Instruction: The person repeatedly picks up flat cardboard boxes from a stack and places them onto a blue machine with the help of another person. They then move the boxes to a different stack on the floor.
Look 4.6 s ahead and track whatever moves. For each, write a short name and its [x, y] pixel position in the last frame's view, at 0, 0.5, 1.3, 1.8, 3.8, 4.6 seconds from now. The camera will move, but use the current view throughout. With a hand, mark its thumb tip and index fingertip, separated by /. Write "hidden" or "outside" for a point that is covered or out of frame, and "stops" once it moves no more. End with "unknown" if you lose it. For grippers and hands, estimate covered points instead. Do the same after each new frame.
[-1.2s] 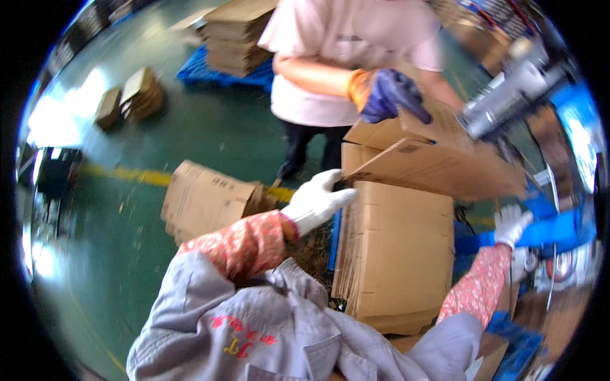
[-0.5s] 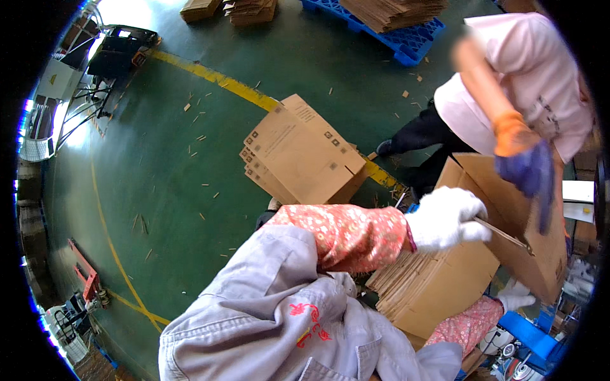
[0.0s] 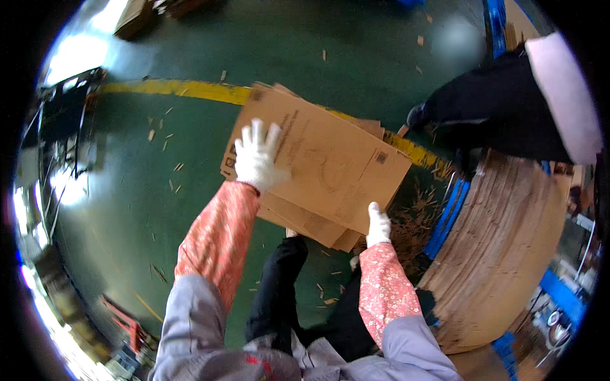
brown printed cardboard box: [319, 164] [310, 185] [304, 198] [278, 161] stops
brown printed cardboard box: [529, 262] [529, 262] [529, 262] [536, 231] hidden hidden
left hand: [285, 159]/[266, 116] [315, 195]/[311, 152] [357, 194]/[361, 159] [487, 317]/[505, 308] [529, 349]/[538, 320] [545, 333]/[553, 294]
right hand: [382, 204]/[385, 207] [350, 238]/[354, 234] [452, 321]/[451, 301] [505, 314]/[503, 311] unknown

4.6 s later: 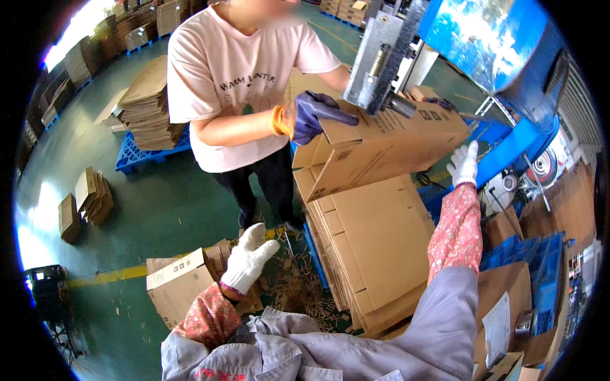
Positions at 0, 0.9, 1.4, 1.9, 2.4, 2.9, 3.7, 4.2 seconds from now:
brown printed cardboard box: [381, 143] [259, 159] [134, 209] [167, 275] [182, 272] [189, 285] [238, 298] [238, 298]
brown printed cardboard box: [381, 238] [381, 238] [381, 238] [381, 238] [381, 238] [381, 238] [324, 183] [364, 185]
left hand: [274, 244]/[261, 226] [200, 180]/[218, 177] [152, 272]/[133, 236] [168, 301]/[156, 284] [188, 293]/[175, 274] [204, 297]/[196, 283] [301, 199]/[304, 192] [305, 175]/[315, 170]
right hand: [477, 143]/[463, 148] [412, 149]/[407, 145] [300, 167]/[313, 158] [223, 286]/[236, 279] [225, 289]/[236, 282] [336, 314]/[324, 308] [429, 206]/[434, 205] [467, 152]/[464, 152]

